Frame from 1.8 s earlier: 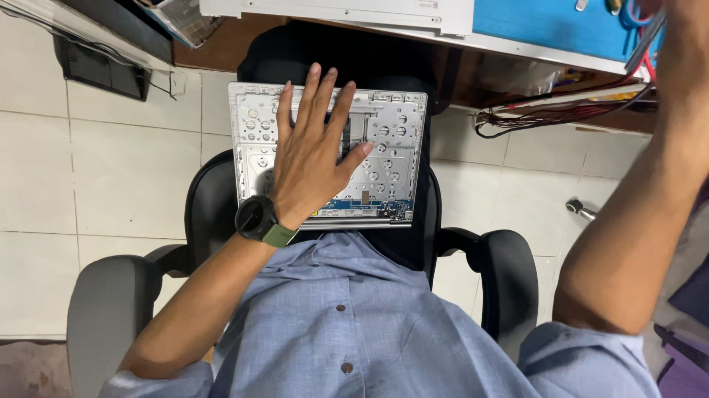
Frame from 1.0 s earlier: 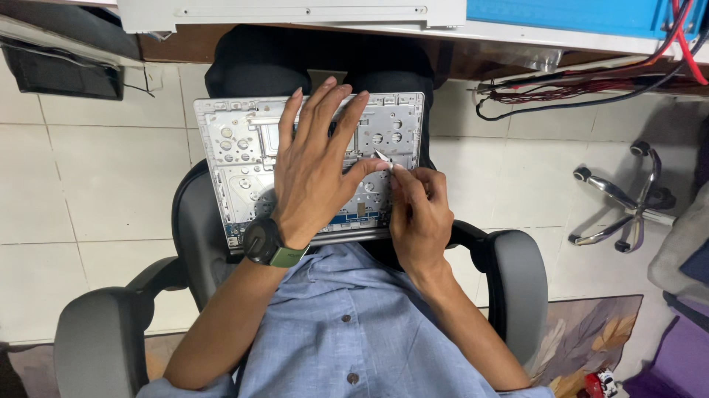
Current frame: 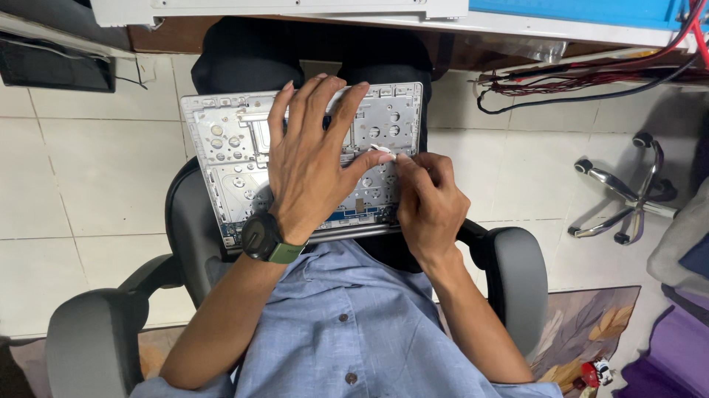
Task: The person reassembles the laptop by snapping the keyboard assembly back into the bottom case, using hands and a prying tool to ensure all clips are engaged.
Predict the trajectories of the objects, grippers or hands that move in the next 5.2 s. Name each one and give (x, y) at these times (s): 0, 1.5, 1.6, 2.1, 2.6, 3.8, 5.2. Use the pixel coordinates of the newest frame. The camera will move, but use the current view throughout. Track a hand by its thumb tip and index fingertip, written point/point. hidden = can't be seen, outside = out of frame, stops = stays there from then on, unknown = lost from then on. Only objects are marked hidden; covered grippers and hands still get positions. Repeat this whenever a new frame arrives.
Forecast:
silver laptop body with exposed internals: (306, 164) (309, 159) (308, 159) (307, 162) (307, 165) (313, 282) (319, 208)
metal craft knife prying tool: (393, 157) (404, 161) (411, 152) (464, 155) (468, 141) (471, 251) (411, 196)
left hand: (397, 158)/(365, 92) (406, 156)/(363, 90) (406, 149)/(362, 91) (398, 135)/(366, 89) (362, 115)/(335, 81) (365, 240)/(333, 212) (390, 185)/(362, 141)
right hand: (415, 177)/(403, 165) (408, 170)/(410, 169) (414, 164)/(414, 170) (438, 147)/(447, 138) (451, 136)/(436, 138) (439, 251)/(429, 247) (405, 195)/(408, 198)

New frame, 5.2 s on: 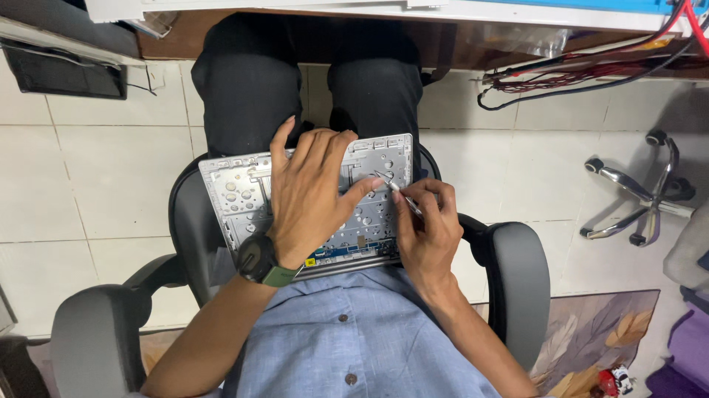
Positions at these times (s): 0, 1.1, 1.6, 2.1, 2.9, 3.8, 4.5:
silver laptop body with exposed internals: (314, 210) (313, 209) (282, 293) (211, 330) (296, 280) (312, 229) (312, 220)
metal craft knife prying tool: (405, 197) (424, 197) (492, 300) (501, 313) (507, 305) (396, 188) (401, 172)
left hand: (384, 187)/(355, 144) (274, 178)/(241, 148) (87, 333)/(99, 284) outside (76, 312)/(71, 276) (371, 206)/(339, 154) (370, 201)/(343, 153)
right hand: (400, 196)/(403, 199) (411, 206)/(414, 201) (461, 283)/(475, 284) (466, 307)/(484, 299) (480, 291)/(484, 281) (396, 200)/(395, 193) (385, 183)/(389, 183)

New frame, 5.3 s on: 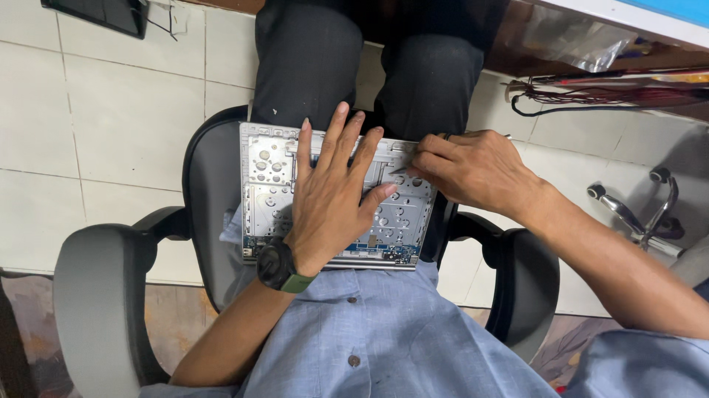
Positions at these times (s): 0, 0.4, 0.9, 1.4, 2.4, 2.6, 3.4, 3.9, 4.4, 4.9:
metal craft knife prying tool: (432, 161) (433, 164) (430, 163) (447, 169) (443, 162) (441, 163) (445, 162) (443, 161) (471, 172) (490, 177)
right hand: (411, 172)/(430, 170) (409, 174)/(428, 170) (407, 174)/(421, 169) (418, 179)/(405, 182) (443, 168)/(405, 176) (428, 168)/(406, 178) (451, 172)/(411, 180) (431, 172)/(405, 177) (467, 182)/(425, 183) (467, 189)/(442, 188)

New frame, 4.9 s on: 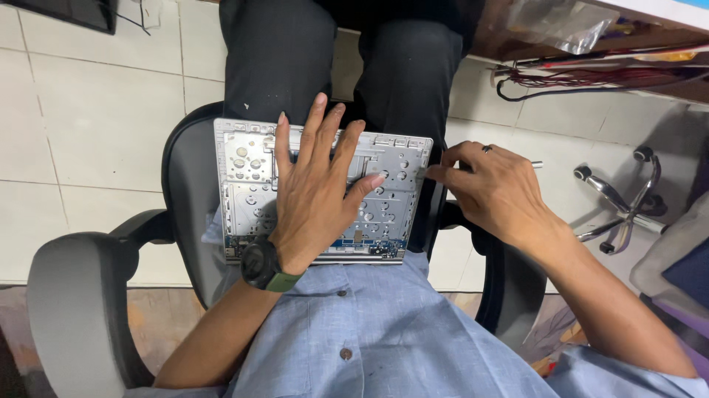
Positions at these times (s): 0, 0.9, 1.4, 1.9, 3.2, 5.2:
silver laptop body with exposed internals: (321, 193) (321, 195) (322, 201) (319, 235) (323, 205) (327, 198)
left hand: (387, 181)/(362, 130) (381, 152)/(382, 130) (389, 167)/(383, 137) (386, 219)/(392, 201) outside (263, 126)/(278, 123)

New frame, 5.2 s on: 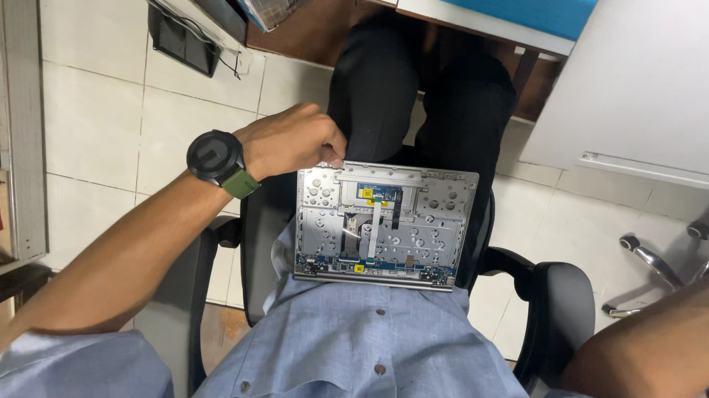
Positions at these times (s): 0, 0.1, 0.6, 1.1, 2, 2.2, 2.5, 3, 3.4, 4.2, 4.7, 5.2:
silver laptop body with exposed internals: (382, 227) (382, 227) (383, 225) (381, 228) (296, 232) stops
silver laptop bottom cover: hidden hidden hidden (568, 136) (495, 316) (507, 337) (518, 311) (496, 287) (484, 330) (375, 239) stops
left hand: (334, 166)/(344, 164) (333, 166)/(340, 165) (330, 172)/(323, 181) (338, 167)/(332, 175) (347, 337)/(357, 352) (343, 345)/(352, 356) (362, 341)/(359, 350) (342, 329)/(346, 348) (329, 395)/(326, 377) (297, 204)/(287, 191) (317, 223)/(285, 195) (313, 228)/(272, 201)

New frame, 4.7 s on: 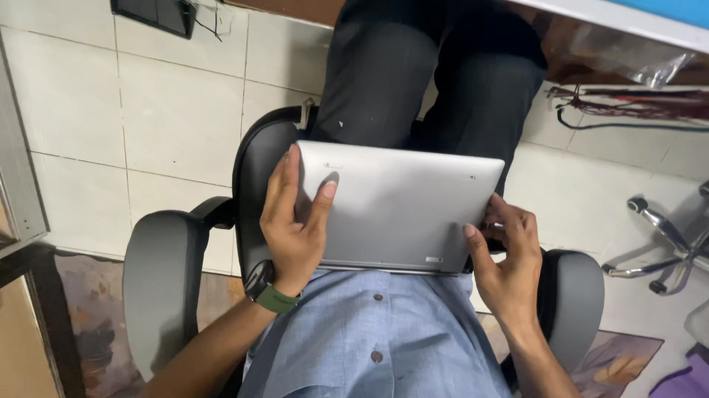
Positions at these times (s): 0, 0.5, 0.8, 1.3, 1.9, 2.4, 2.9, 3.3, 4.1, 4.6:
silver laptop bottom cover: (394, 208) (397, 213) (399, 224) (394, 217) (398, 215) (396, 210) (393, 207) (387, 203) (387, 207) (392, 210)
left hand: (331, 190)/(295, 156) (326, 196)/(282, 162) (326, 209)/(282, 180) (314, 212)/(290, 167) (303, 245)/(292, 202) (303, 241)/(285, 205) (300, 248)/(299, 235) (298, 248)/(294, 234) (300, 225)/(296, 223) (305, 197)/(305, 197)
right hand: (473, 234)/(496, 202) (490, 226)/(507, 213) (493, 231)/(509, 219) (490, 228)/(509, 218) (493, 235)/(514, 220) (485, 226)/(503, 214) (481, 224)/(499, 209) (462, 268)/(466, 264) (464, 244)/(469, 243) (474, 217)/(476, 222)

